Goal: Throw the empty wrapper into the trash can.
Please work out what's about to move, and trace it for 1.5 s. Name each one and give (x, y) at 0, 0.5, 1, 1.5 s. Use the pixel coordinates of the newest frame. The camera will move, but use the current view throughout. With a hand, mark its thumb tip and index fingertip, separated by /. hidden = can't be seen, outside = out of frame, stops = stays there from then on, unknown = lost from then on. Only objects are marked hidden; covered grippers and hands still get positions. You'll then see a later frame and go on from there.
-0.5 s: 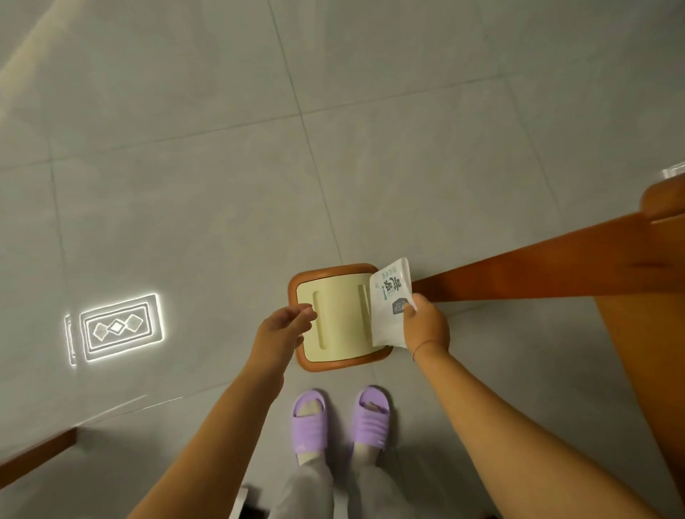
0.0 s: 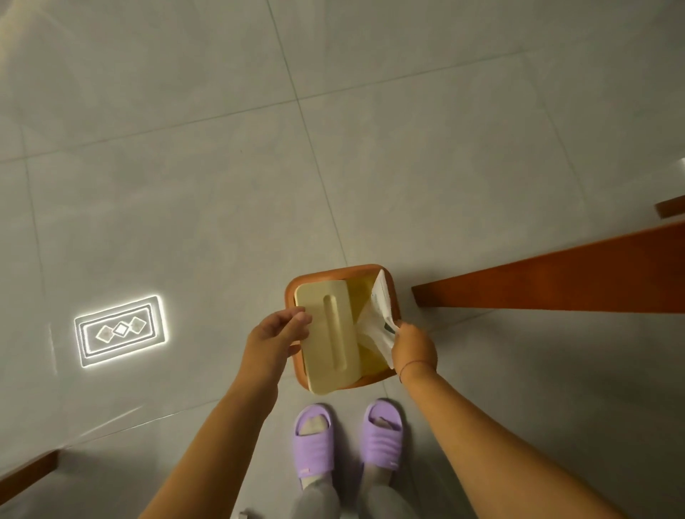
cream trash can swing lid: (334, 333) (339, 335) (335, 335) (380, 339)
left hand: (304, 312)/(308, 311) (293, 302)/(300, 303) (293, 311)/(299, 309) (326, 311)/(336, 313)
right hand: (396, 330)/(395, 334) (376, 322)/(384, 313) (369, 313)/(380, 304) (425, 328)/(424, 325)

